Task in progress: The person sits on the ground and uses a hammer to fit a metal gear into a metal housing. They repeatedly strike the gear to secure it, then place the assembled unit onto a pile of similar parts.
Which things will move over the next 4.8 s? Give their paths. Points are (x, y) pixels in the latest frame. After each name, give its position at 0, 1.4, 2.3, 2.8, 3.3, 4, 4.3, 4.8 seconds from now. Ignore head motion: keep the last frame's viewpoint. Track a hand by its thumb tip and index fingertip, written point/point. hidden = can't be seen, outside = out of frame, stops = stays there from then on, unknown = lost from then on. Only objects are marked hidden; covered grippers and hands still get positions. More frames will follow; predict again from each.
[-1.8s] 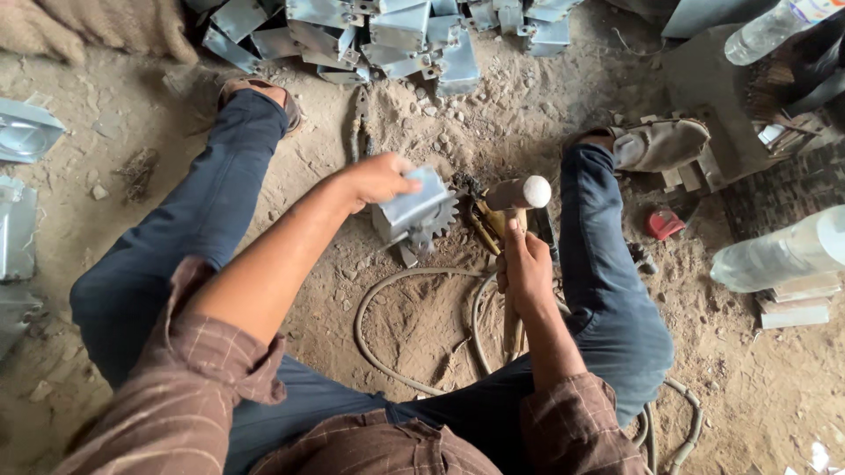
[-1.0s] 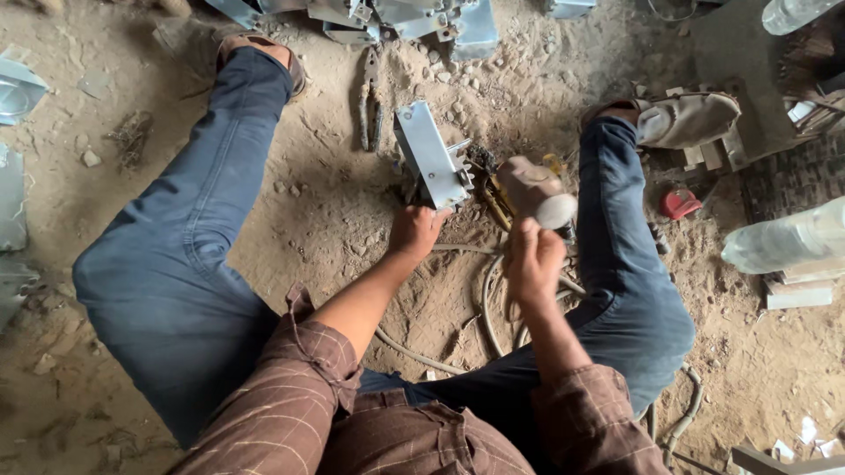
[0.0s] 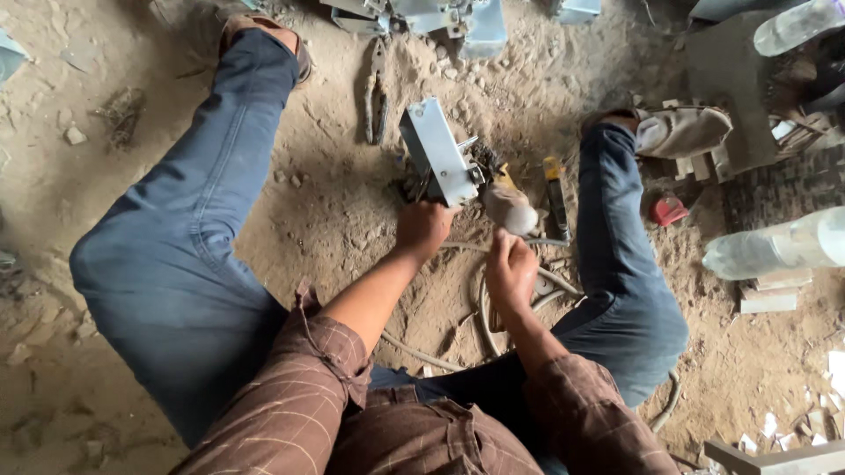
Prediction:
wooden-handled hammer: (508, 224) (469, 234) (469, 233) (525, 264) (514, 279) (508, 258) (492, 238) (488, 250)
left hand: (456, 212)/(446, 225) (449, 214)/(443, 222) (442, 217)/(438, 224) (453, 222)/(436, 218) (443, 213)/(439, 210) (444, 176)/(436, 186) (446, 178)/(431, 190) (447, 181)/(437, 185)
right hand: (496, 236)/(490, 257) (472, 244)/(479, 261) (466, 245)/(473, 261) (521, 255)/(501, 272) (500, 252)/(493, 279) (486, 252)/(479, 268) (475, 240)/(476, 251) (473, 250)/(476, 265)

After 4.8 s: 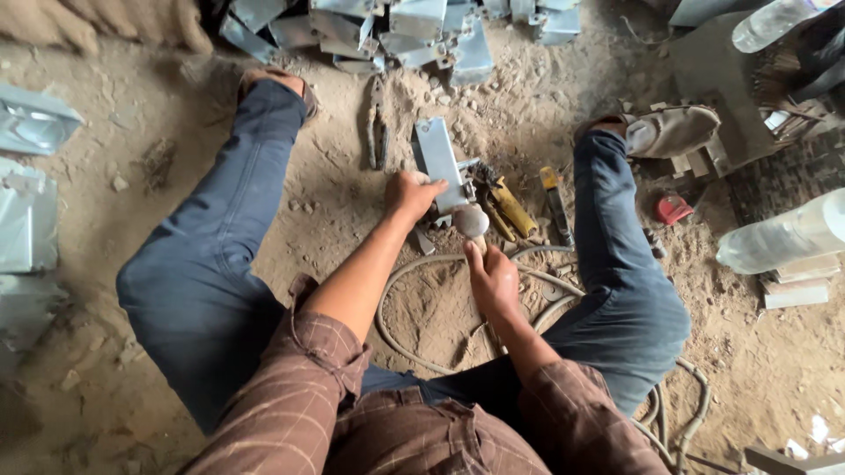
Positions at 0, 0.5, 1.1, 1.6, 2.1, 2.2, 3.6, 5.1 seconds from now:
wooden-handled hammer: (473, 234) (544, 239) (526, 232) (473, 216) (458, 192) (465, 193) (484, 285) (484, 285)
metal housing with ring handle: (438, 165) (426, 171) (405, 223) (404, 222) (407, 219) (406, 221) (441, 200) (453, 219)
left hand: (444, 183)/(435, 188) (414, 169)/(420, 174) (414, 228)/(402, 216) (414, 228)/(404, 211) (412, 228)/(402, 210) (411, 228)/(401, 215) (410, 235)/(401, 214) (409, 211)/(409, 225)
right hand: (468, 242)/(474, 258) (525, 241)/(507, 262) (513, 239)/(499, 262) (467, 228)/(467, 250) (462, 213)/(468, 239) (468, 209)/(467, 228) (514, 217)/(470, 230) (470, 236)/(504, 207)

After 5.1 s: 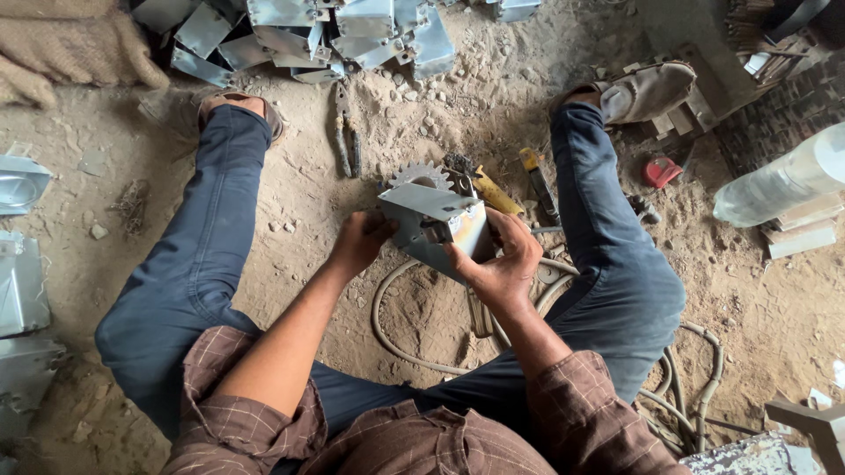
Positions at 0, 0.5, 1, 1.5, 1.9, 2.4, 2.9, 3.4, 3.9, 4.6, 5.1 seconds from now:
metal housing with ring handle: (434, 227) (434, 229) (436, 229) (456, 210) (434, 206) (431, 211) (434, 213) (430, 210) (435, 203) (425, 205) (414, 219)
left hand: (393, 223)/(396, 236) (395, 222)/(397, 233) (394, 225)/(392, 244) (386, 200)/(398, 180) (366, 222)/(371, 165) (356, 229)/(363, 167) (347, 230)/(366, 168) (361, 204)/(377, 172) (357, 197)/(383, 169) (365, 184)/(379, 182) (346, 172)/(371, 183)
right hand: (448, 246)/(480, 210) (450, 247)/(480, 212) (453, 245)/(481, 213) (524, 224)/(507, 194) (500, 247)/(487, 213) (496, 256)/(486, 208) (499, 258)/(489, 206) (499, 236)/(482, 209) (508, 212)/(472, 211) (497, 218)/(467, 211) (508, 223)/(459, 212)

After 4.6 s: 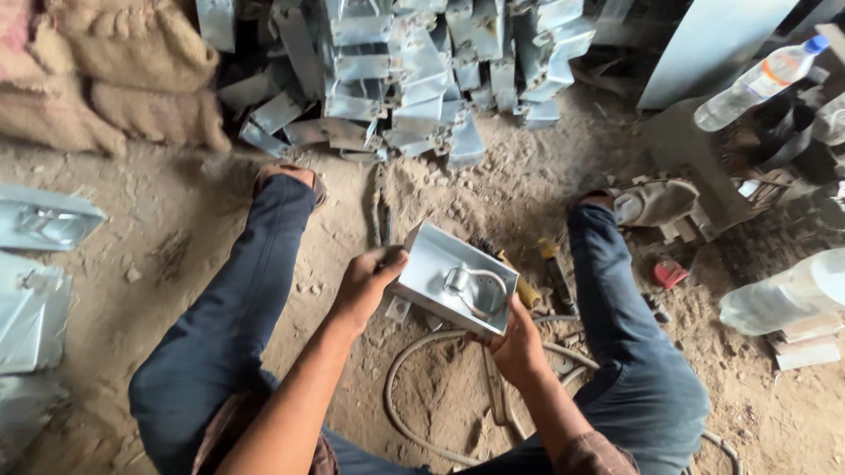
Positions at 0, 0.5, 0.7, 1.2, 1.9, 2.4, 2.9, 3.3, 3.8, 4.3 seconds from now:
wooden-handled hammer: (492, 369) (492, 369) (492, 369) (492, 369) (492, 369) (484, 333) (502, 307) (510, 294) stops
metal housing with ring handle: (453, 278) (442, 291) (432, 297) (443, 295) (424, 289) (419, 285) (418, 280) (433, 280) (435, 274) (448, 284)
left hand: (406, 255)/(414, 255) (387, 243)/(403, 255) (386, 239)/(396, 249) (410, 251)/(402, 249) (415, 277)/(424, 299) (379, 261)/(395, 264) (384, 257)/(396, 269) (418, 264)/(423, 269) (398, 281)/(401, 268) (419, 319)/(422, 280)
right hand: (518, 296)/(487, 288) (531, 301)/(481, 288) (523, 301)/(470, 292) (490, 318)/(476, 292) (458, 333)/(461, 295) (472, 341)/(487, 340) (495, 319)/(496, 327) (492, 305)/(496, 308) (502, 292)/(495, 297) (488, 302)/(486, 306)

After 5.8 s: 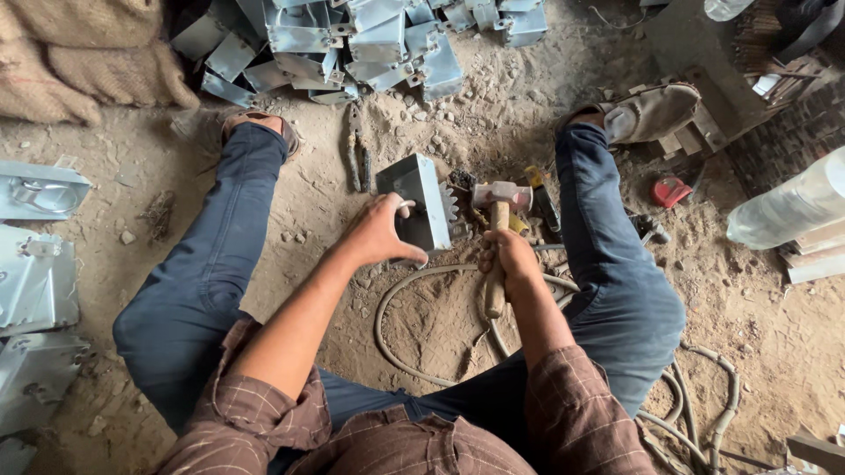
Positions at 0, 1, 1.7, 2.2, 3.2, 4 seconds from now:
wooden-handled hammer: (500, 222) (462, 235) (466, 228) (469, 222) (457, 213) (478, 263)
metal housing with ring handle: (415, 202) (406, 200) (391, 198) (394, 214) (399, 218) (406, 207)
left hand: (425, 263)/(403, 214) (402, 185)/(395, 209) (356, 163)/(366, 195) (329, 185)/(354, 196) (339, 193)/(356, 214) (335, 203)/(360, 193)
right hand: (490, 235)/(490, 236) (481, 231)/(451, 250) (460, 253)/(464, 247) (461, 249)/(472, 227) (459, 244)/(470, 212) (484, 288)/(485, 258)

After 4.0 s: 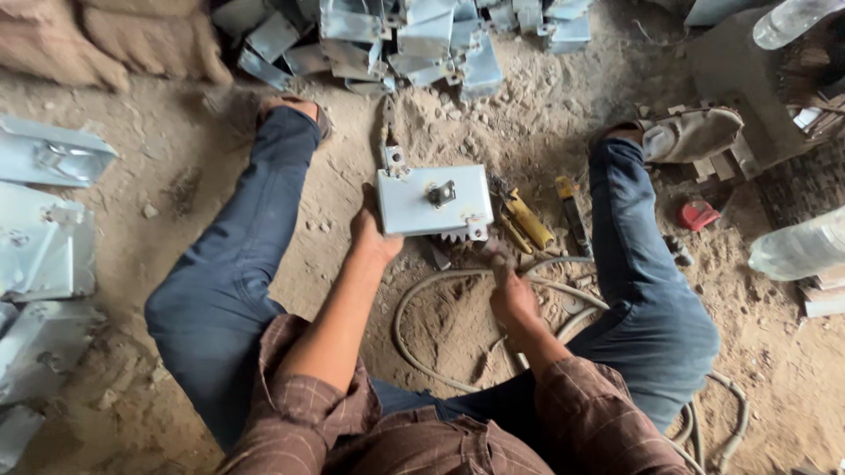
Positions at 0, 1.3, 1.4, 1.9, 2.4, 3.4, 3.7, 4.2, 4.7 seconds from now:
wooden-handled hammer: (499, 264) (490, 309) stops
metal housing with ring handle: (434, 201) (448, 234) (453, 235) (454, 236) (459, 230) (513, 221) (473, 215) (465, 184) (510, 47)
left hand: (364, 190)/(390, 182) (365, 195)/(397, 186) (363, 197)/(396, 189) (365, 203)/(400, 191) (386, 200)/(418, 196) (437, 209)/(451, 193) (433, 199)/(459, 186) (427, 189)/(436, 174) (421, 203)/(432, 201)
right hand: (502, 290)/(505, 259) (476, 241)/(476, 241) (475, 239)/(476, 237) (503, 231)/(502, 223) (512, 227)/(500, 209) (489, 249)/(478, 228) (489, 245)/(469, 240) (500, 222)/(480, 212) (527, 72)/(529, 79)

